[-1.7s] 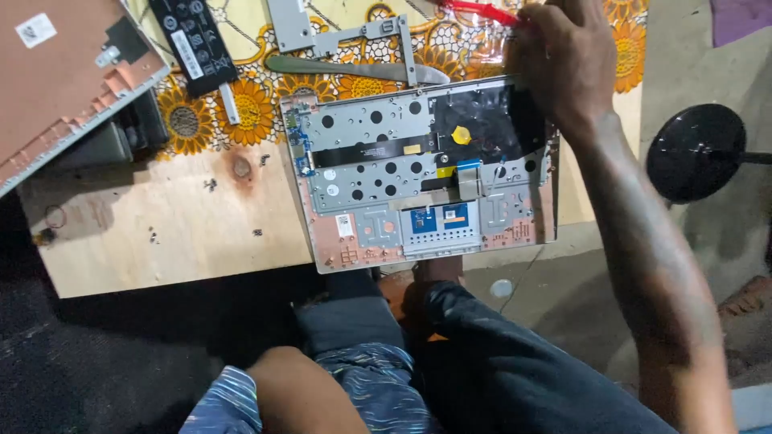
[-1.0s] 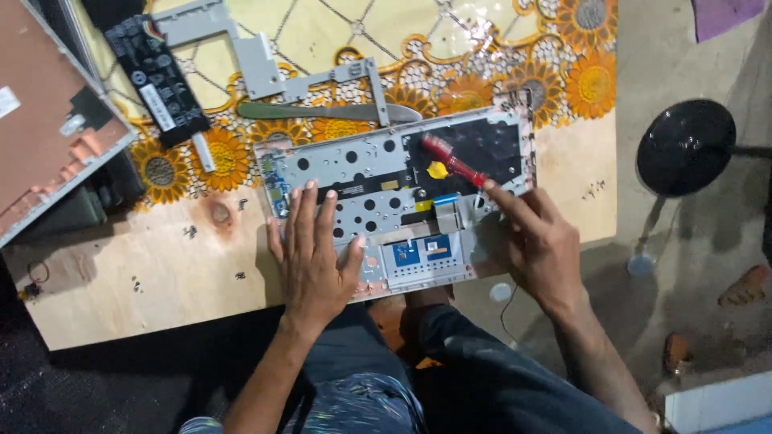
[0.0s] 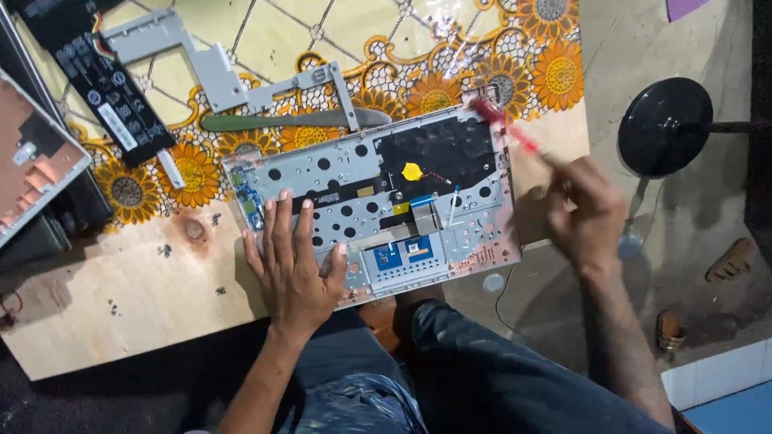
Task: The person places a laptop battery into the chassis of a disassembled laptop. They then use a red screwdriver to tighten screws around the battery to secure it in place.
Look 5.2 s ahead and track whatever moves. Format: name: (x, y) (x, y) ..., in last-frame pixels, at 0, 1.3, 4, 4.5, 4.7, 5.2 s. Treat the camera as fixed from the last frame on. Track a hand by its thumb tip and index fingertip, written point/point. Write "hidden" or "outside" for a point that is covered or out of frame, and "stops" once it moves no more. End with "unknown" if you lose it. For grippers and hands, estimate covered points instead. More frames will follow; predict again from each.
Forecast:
red toothbrush: (526, 142) (516, 279) (568, 119) (570, 117) (509, 157) (335, 269)
right hand: (557, 176)/(541, 154) (534, 309)/(523, 291) (567, 140)/(570, 113) (568, 142)/(570, 114) unknown

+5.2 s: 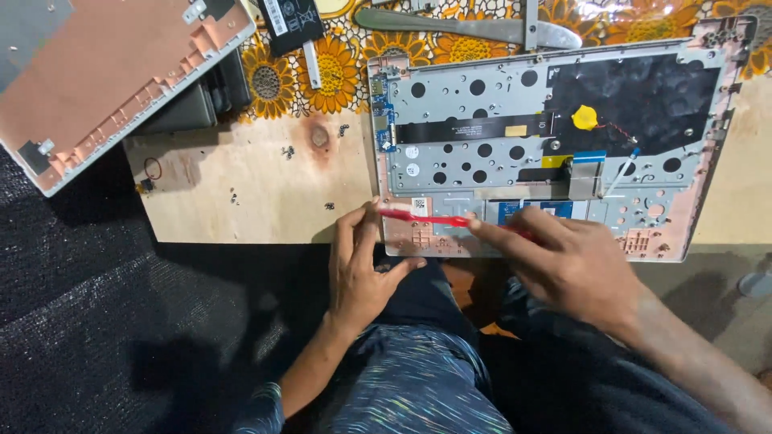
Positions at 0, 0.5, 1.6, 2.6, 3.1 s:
red toothbrush: (456, 222) (451, 122) (464, 96) outside outside
left hand: (422, 258)/(376, 202) (421, 258)/(379, 201) (422, 254)/(381, 198) (402, 118)/(400, 96) (413, 93)/(417, 67)
right hand: (505, 258)/(481, 225) (488, 156)/(465, 121) (489, 140)/(481, 95) outside outside

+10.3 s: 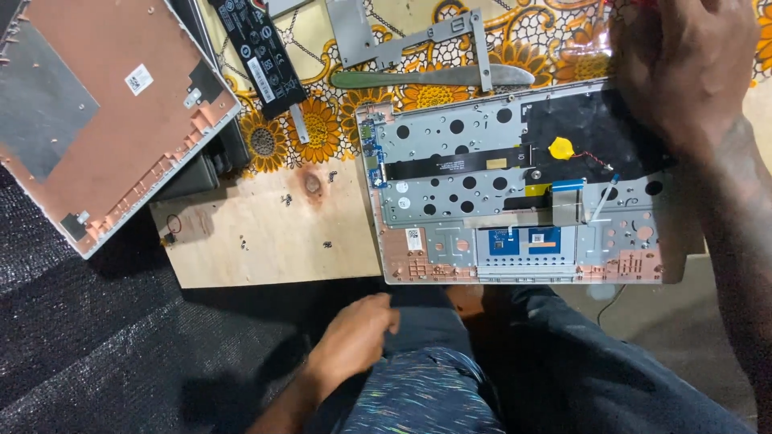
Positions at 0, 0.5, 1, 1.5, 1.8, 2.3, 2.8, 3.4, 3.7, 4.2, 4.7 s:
red toothbrush: (645, 5) outside outside outside outside stops
black Lenovo laptop battery: (256, 42) (256, 42) (256, 42) (256, 42) (256, 42) outside outside (422, 13) (531, 144) (518, 176) (451, 221)
left hand: (371, 332)/(394, 332) (410, 310)/(415, 310) (403, 280)/(402, 269) (336, 181)/(314, 153) (323, 83)/(253, 54) (299, 66)/(220, 38) (312, 51)/(205, 36) (488, 207)/(416, 116) (574, 287)/(480, 202) (475, 242)/(455, 189) (396, 209)/(395, 178)
right hand: (634, 6)/outside (638, 3)/outside (627, 2)/outside (633, 34)/outside (662, 122)/(689, 78) (652, 155)/(674, 119) (650, 156)/(669, 122) (578, 249)/(574, 184) (563, 254)/(582, 187) (580, 251)/(580, 209) (542, 265)/(518, 221)

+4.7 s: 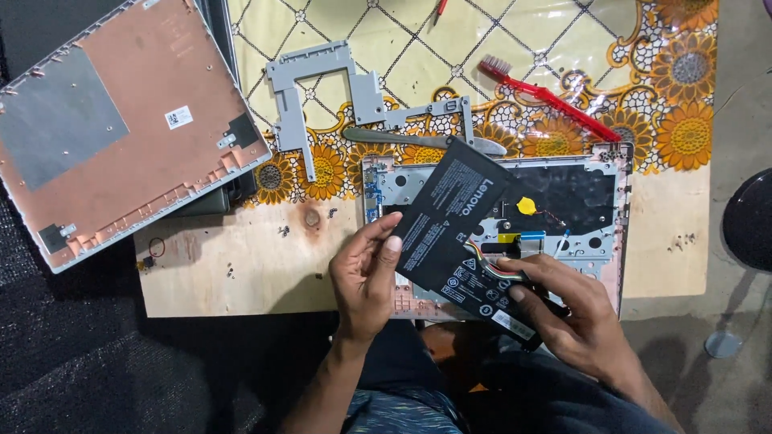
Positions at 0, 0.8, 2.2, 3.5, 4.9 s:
black Lenovo laptop battery: (458, 245) (446, 279) (453, 256) (454, 249) (467, 250)
left hand: (397, 242)/(397, 216) (426, 324)/(400, 267) (441, 308)/(422, 267) (421, 286)/(437, 230) (451, 279)/(444, 231)
right hand: (517, 294)/(498, 257) (521, 343)/(500, 282) (542, 307)/(516, 262) (571, 277)/(577, 239) (582, 273)/(600, 233)

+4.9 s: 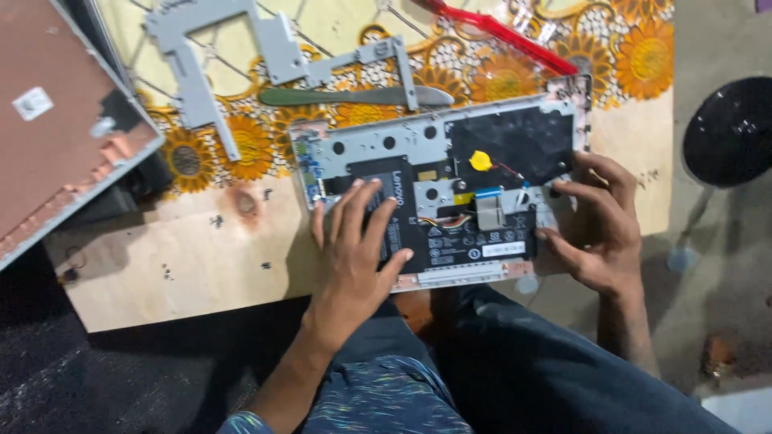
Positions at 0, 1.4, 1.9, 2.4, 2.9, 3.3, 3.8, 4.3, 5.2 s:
black Lenovo laptop battery: (413, 227) (382, 246) stops
red screwdriver with brown handle: hidden hidden (535, 217) (558, 262) (554, 262) (548, 261) (549, 271) (546, 267) (548, 263)
right hand: (542, 231)/(560, 186) (565, 215)/(576, 193) (489, 242)/(490, 187) (512, 260)/(519, 239) (505, 257)/(516, 240) (503, 255)/(514, 239) (503, 265)/(514, 249) (498, 261)/(507, 246) (501, 258)/(510, 243)

